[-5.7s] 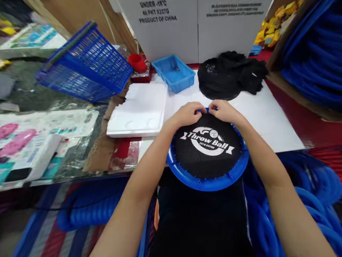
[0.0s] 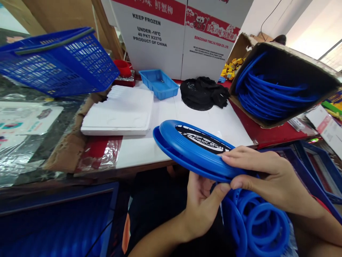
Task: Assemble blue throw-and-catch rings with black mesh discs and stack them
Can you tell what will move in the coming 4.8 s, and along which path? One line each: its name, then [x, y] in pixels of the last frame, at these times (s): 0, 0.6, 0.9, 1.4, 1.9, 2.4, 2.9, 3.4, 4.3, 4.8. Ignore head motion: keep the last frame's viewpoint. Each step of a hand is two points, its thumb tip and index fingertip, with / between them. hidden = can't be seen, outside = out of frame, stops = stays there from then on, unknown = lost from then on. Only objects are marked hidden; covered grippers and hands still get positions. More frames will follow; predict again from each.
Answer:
blue ring base with black Throw Ball mesh: [202, 155] [201, 157] [204, 160] [203, 160] [201, 160] [203, 160] [206, 157] [208, 152] [195, 152] [194, 159]
smooth blue ring cover: [206, 147] [204, 149] [206, 147] [206, 154] [203, 155] [205, 155] [207, 155] [207, 151] [195, 151] [195, 158]
left hand: [225, 183]/[210, 153] [225, 184]/[216, 161] [227, 189]/[217, 164] [226, 189]/[216, 165] [220, 187]/[212, 163] [221, 188]/[213, 163] [221, 189]/[214, 165] [196, 173]/[199, 170] [190, 175]/[183, 170] [184, 181]/[174, 172]
right hand: [229, 185]/[223, 157] [235, 178]/[221, 161] [238, 184]/[224, 168] [238, 188]/[223, 169] [233, 184]/[216, 167] [235, 186]/[218, 170] [237, 187]/[219, 172] [209, 189]/[197, 176] [226, 159]/[222, 157] [228, 154]/[224, 152]

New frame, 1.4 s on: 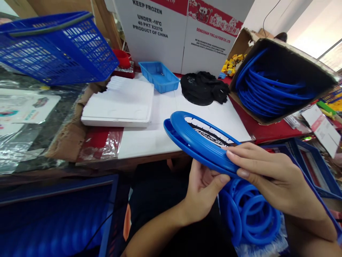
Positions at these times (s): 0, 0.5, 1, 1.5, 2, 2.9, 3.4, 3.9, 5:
blue ring base with black Throw Ball mesh: [206, 148] [204, 148] [206, 148] [208, 146] [209, 144] [195, 145] [194, 152] [189, 153] [194, 180]
smooth blue ring cover: [210, 141] [207, 142] [209, 142] [211, 143] [209, 142] [195, 144] [194, 151] [190, 151] [195, 171]
left hand: [228, 174]/[219, 153] [223, 172]/[215, 151] [223, 173]/[215, 151] [223, 174]/[217, 153] [198, 162]/[200, 160] [190, 167]/[182, 162] [184, 172]/[173, 164] [175, 174]/[167, 164] [160, 188]/[162, 166]
right hand: [239, 172]/[226, 154] [235, 169]/[220, 152] [236, 171]/[223, 154] [238, 172]/[223, 157] [209, 177]/[198, 165] [225, 152]/[221, 151] [227, 148]/[222, 146] [223, 151]/[218, 149] [227, 182]/[221, 161]

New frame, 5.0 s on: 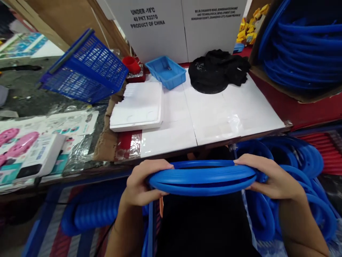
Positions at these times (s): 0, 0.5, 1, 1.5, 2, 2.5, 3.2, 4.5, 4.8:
blue ring base with black Throw Ball mesh: [203, 183] [212, 202] [208, 199] [205, 203] [191, 166] [208, 177] [206, 179] [217, 181] [219, 181]
smooth blue ring cover: [203, 174] [212, 190] [208, 186] [205, 197] [191, 162] [208, 172] [206, 173] [217, 176] [219, 177]
left hand: [168, 191]/[170, 168] [177, 222]/[187, 181] [184, 217]/[188, 181] [178, 221]/[190, 193] [150, 176]/[155, 154] [194, 193]/[199, 166] [210, 196]/[217, 172] [210, 192]/[211, 171] [206, 193]/[210, 171]
right hand: [244, 187]/[235, 162] [253, 203]/[240, 175] [242, 203]/[230, 175] [236, 213]/[221, 188] [237, 166]/[233, 149] [232, 183]/[228, 162] [220, 191]/[213, 171] [227, 192]/[223, 172] [241, 195]/[235, 173]

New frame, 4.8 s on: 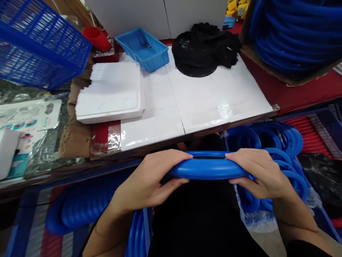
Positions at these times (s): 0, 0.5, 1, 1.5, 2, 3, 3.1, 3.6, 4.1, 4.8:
blue ring base with black Throw Ball mesh: [206, 168] [201, 174] [199, 169] [201, 165] [203, 166] [203, 176] [203, 171] [203, 165] [200, 161] [200, 159]
smooth blue ring cover: [206, 163] [201, 169] [199, 164] [201, 161] [203, 162] [203, 171] [203, 166] [203, 160] [200, 157] [200, 155]
left hand: [192, 181]/[196, 159] [188, 186]/[192, 160] [188, 182]/[198, 164] [190, 177]/[195, 154] [185, 179]/[193, 158] [185, 187]/[191, 165] [192, 186]/[197, 161] [191, 179]/[200, 159] [196, 177]/[205, 158] [194, 171]/[202, 156]
right hand: [228, 180]/[222, 158] [218, 182]/[213, 163] [218, 179]/[213, 163] [220, 171]/[215, 156] [222, 171]/[218, 155] [221, 183]/[217, 166] [218, 182]/[215, 168] [214, 178]/[210, 165] [210, 175]/[206, 161] [211, 170]/[207, 153]

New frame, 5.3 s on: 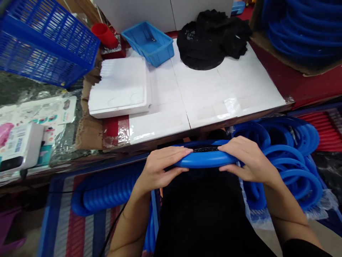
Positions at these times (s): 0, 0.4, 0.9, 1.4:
blue ring base with black Throw Ball mesh: [206, 156] [202, 158] [202, 160] [196, 157]
smooth blue ring cover: [206, 152] [202, 154] [202, 155] [196, 153]
left hand: [189, 169]/[194, 152] [196, 175]/[207, 159] [197, 179]/[204, 160] [187, 169]/[185, 152]
right hand: [218, 169]/[215, 149] [212, 177]/[208, 161] [216, 178]/[210, 158] [209, 166]/[206, 154]

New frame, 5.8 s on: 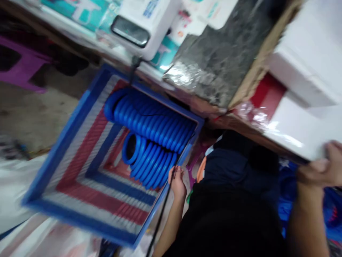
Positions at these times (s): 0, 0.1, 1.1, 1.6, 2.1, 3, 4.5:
blue ring base with pegs: hidden hidden hidden outside outside [341, 151] outside
left hand: [177, 167]/[176, 163] [194, 166]/[192, 163] outside outside outside outside outside
right hand: [322, 163]/[323, 143] [314, 159]/[322, 145] unknown

